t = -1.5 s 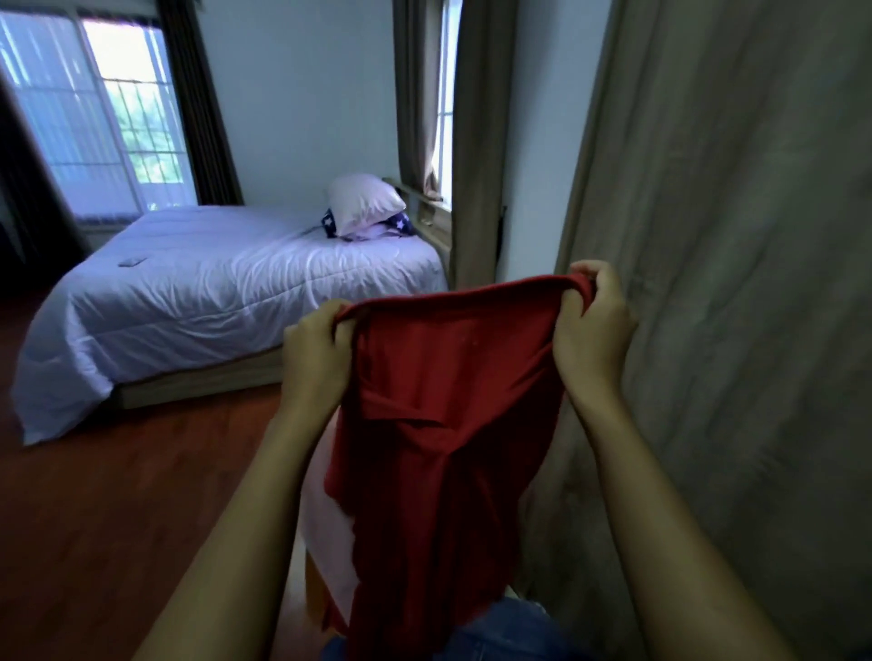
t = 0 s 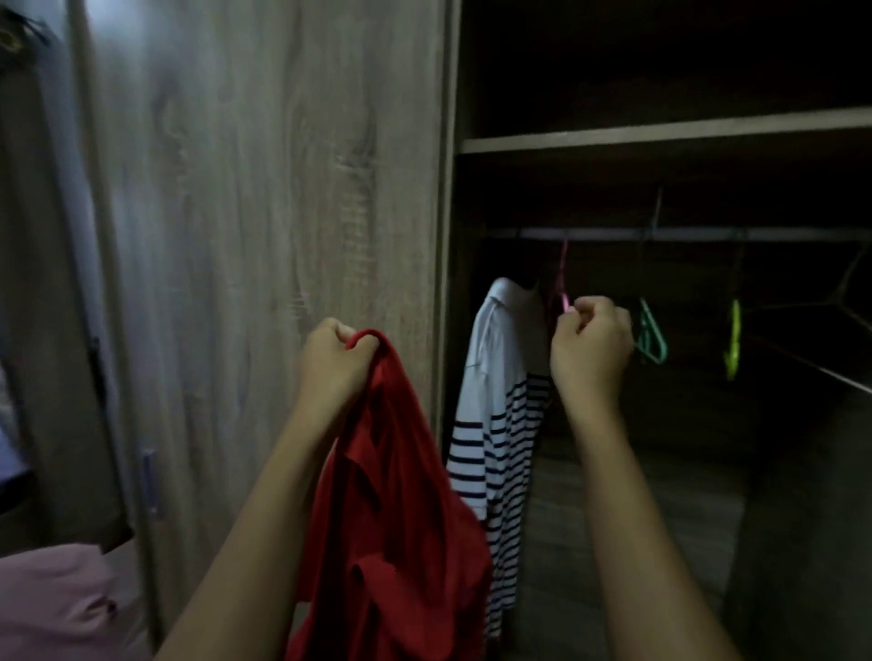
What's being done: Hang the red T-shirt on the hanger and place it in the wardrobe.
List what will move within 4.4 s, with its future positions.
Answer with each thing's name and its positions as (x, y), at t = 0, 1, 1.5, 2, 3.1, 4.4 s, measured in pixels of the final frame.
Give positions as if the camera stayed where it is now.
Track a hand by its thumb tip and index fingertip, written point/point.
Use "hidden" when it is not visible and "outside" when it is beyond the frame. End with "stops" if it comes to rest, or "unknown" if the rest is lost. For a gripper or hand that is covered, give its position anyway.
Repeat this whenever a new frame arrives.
red polo T-shirt: (392, 525) (400, 503) (370, 524) (285, 601) outside outside
pink plastic hanger: (564, 289) (574, 287) (569, 297) (537, 352) (359, 592) (316, 568)
left hand: (368, 336)/(358, 344) (391, 331)/(382, 339) (361, 341)/(352, 348) (266, 358)/(261, 365) (206, 503)/(199, 500) (250, 542)/(229, 539)
right hand: (581, 308)/(583, 298) (569, 327)/(573, 323) (559, 334)/(552, 348) (536, 460)/(516, 455) (454, 621)/(437, 590) (406, 567)/(399, 554)

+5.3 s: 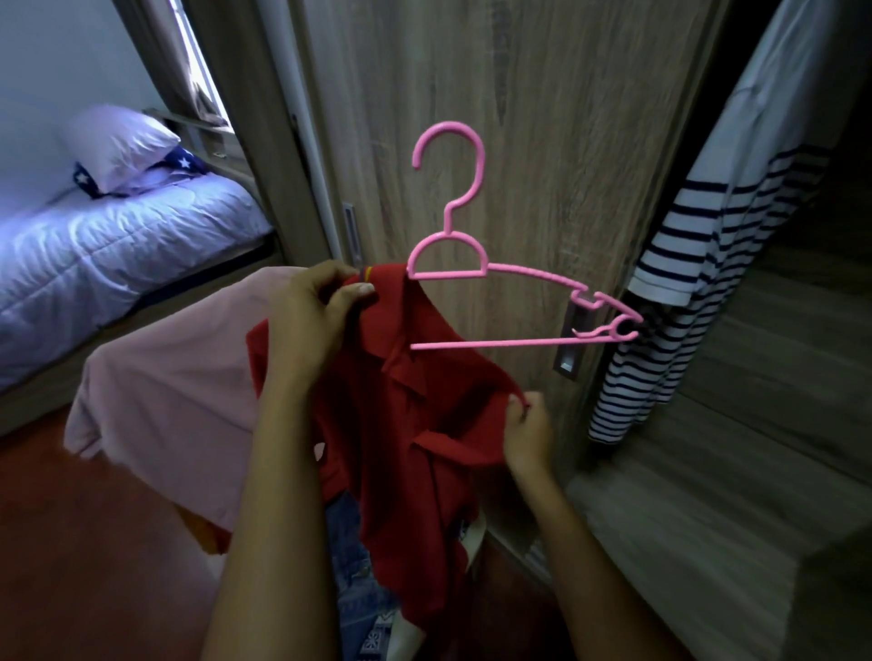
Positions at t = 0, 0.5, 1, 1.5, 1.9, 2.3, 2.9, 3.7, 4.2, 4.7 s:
red polo T-shirt: (406, 436) (480, 456) (463, 445) (469, 455) (462, 456) (464, 454) (456, 448) (539, 467) (706, 572) (853, 560)
pink plastic hanger: (447, 293) (424, 339) (433, 322) (439, 326) (454, 327) (464, 323) (454, 313) (565, 333) (756, 431) outside
left hand: (363, 287)/(365, 286) (346, 340)/(351, 330) (350, 330)/(351, 321) (347, 325)/(356, 316) (356, 321)/(369, 312) (332, 308)/(347, 304) (356, 315)/(354, 314) (429, 303)/(440, 304) (628, 387)/(625, 376) (670, 298)/(677, 290)
right hand: (522, 396)/(519, 399) (627, 332)/(625, 329) (595, 310)/(595, 336) (566, 335)/(557, 319) (561, 324)/(554, 315) (570, 314)/(570, 306) (565, 305)/(558, 297) (692, 366)/(685, 386) outside outside/(855, 439)

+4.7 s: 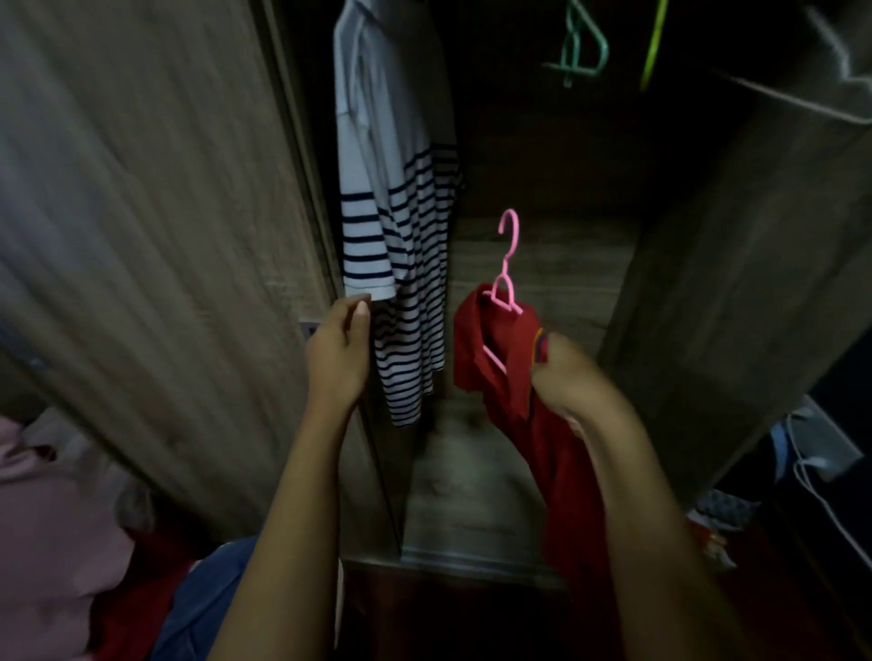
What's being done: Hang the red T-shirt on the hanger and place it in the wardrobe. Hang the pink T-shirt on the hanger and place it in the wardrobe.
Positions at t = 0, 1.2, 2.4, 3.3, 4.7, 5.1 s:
red polo T-shirt: (545, 436) (479, 140) (332, 149) stops
pink plastic hanger: (503, 313) outside outside hidden hidden hidden
pink polo T-shirt: (54, 545) (54, 545) (54, 545) (54, 545) hidden outside
left hand: (360, 304)/(367, 292) outside outside outside outside outside
right hand: (523, 366)/(513, 357) outside (167, 150)/(158, 104) outside unknown

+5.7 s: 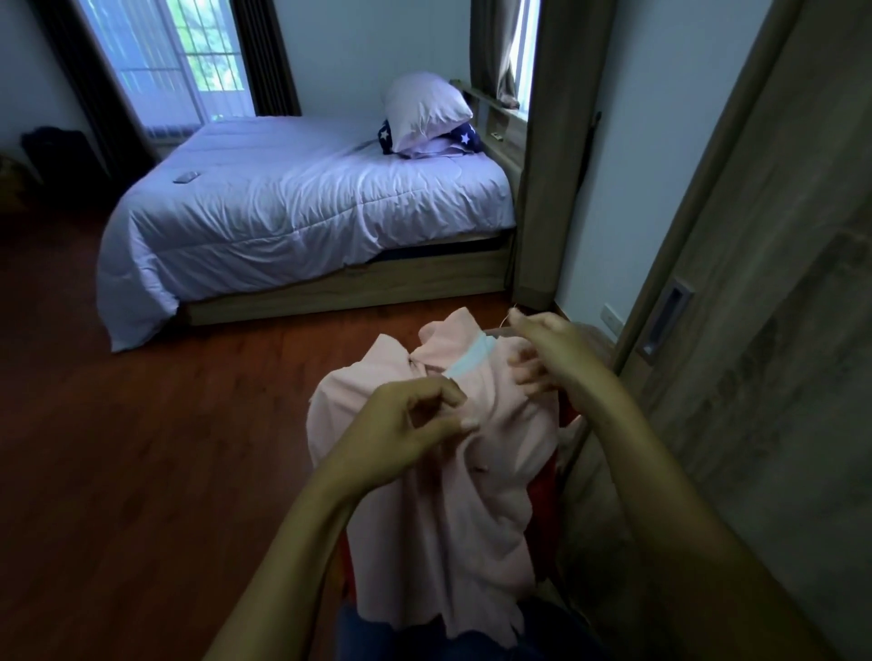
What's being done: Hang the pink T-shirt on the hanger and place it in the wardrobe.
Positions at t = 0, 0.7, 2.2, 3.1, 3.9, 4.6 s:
pink polo T-shirt: (443, 477) (428, 476) (301, 460) hidden hidden hidden
left hand: (474, 429)/(469, 424) (432, 431)/(440, 435) outside unknown
right hand: (503, 315)/(507, 331) (504, 305)/(502, 304) outside unknown

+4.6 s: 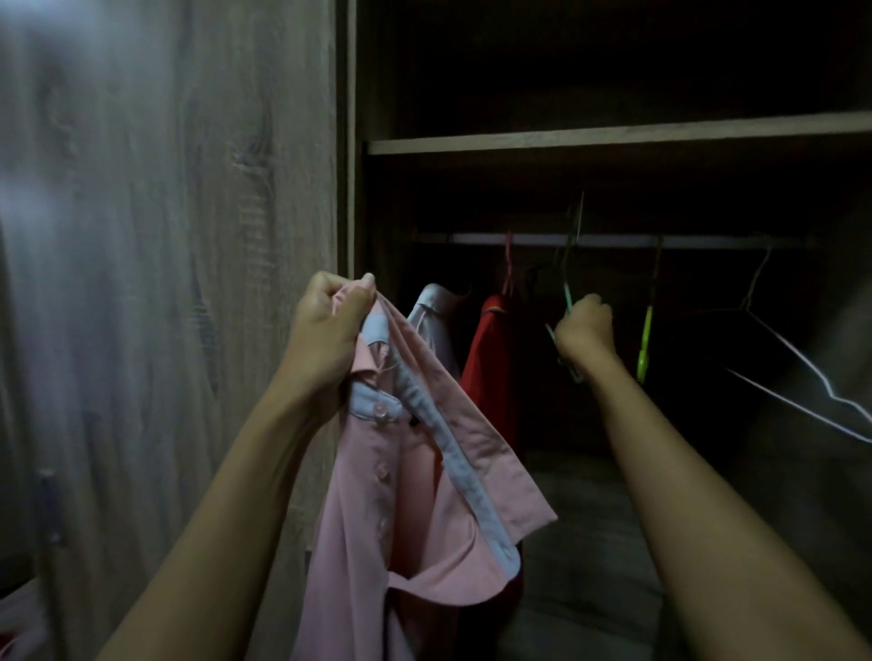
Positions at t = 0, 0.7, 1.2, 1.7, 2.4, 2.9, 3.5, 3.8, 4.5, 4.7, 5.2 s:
pink polo T-shirt: (409, 497) (269, 621) outside outside outside outside outside outside outside outside outside
green plastic hanger: (568, 320) (511, 414) (384, 501) (346, 620) (346, 625) (322, 629) (332, 608) (305, 609) (205, 564) (161, 570) (210, 641)
left hand: (366, 277)/(358, 299) (233, 336)/(219, 363) (159, 420)/(133, 448) (128, 459)/(100, 481) (103, 493)/(64, 496) (159, 517)/(115, 522) (186, 572)/(188, 573) (191, 608)/(187, 603) (53, 615)/(79, 593) outside/(14, 610) outside
right hand: (574, 326)/(586, 310) (482, 426)/(505, 380) (412, 471)/(410, 494) (374, 606)/(382, 628) (376, 601)/(367, 630) (333, 602)/(325, 628) (310, 611)/(313, 646) (283, 595)/(277, 601) outside (357, 619)/(356, 637) (393, 502)/(401, 524)

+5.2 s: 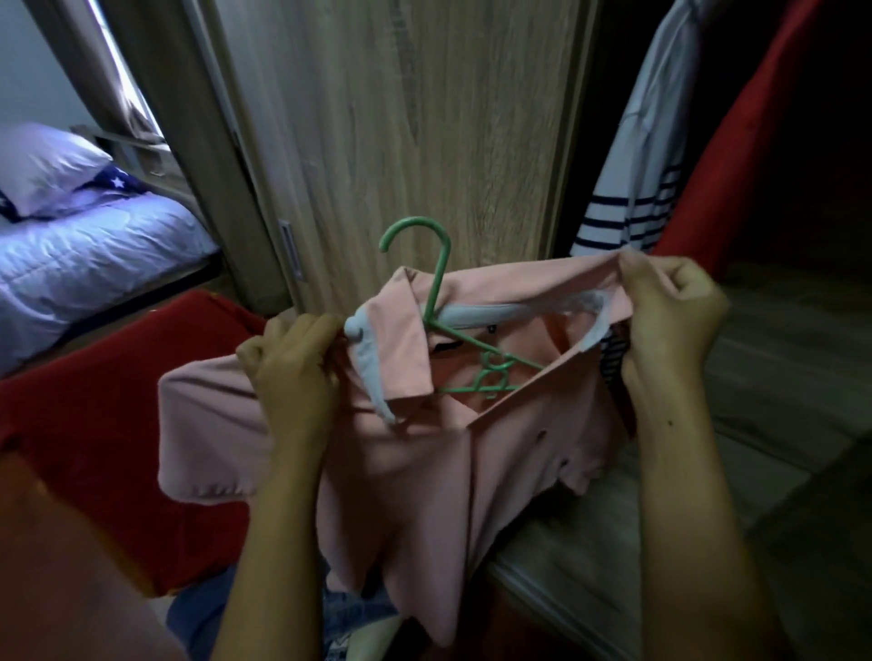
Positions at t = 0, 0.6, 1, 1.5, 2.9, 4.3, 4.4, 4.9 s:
pink polo T-shirt: (429, 457) (430, 458) (434, 471) (453, 482) (468, 486) (447, 490) (447, 490) (462, 519)
green plastic hanger: (436, 341) (431, 315) (449, 311) (430, 341) (419, 357) (445, 365) (447, 366) (467, 402)
left hand: (328, 350)/(346, 329) (324, 347)/(339, 311) (344, 342)/(364, 316) (291, 339)/(312, 332) (369, 317)/(376, 335) (372, 359)/(382, 364) (367, 358)/(378, 361) (384, 382)/(395, 381)
right hand: (621, 250)/(631, 271) (571, 326)/(563, 310) (526, 330)/(512, 322) (531, 331)/(519, 320) (539, 360)/(517, 345) (546, 365)/(534, 360) (552, 347)/(535, 360) (466, 376)/(449, 366)

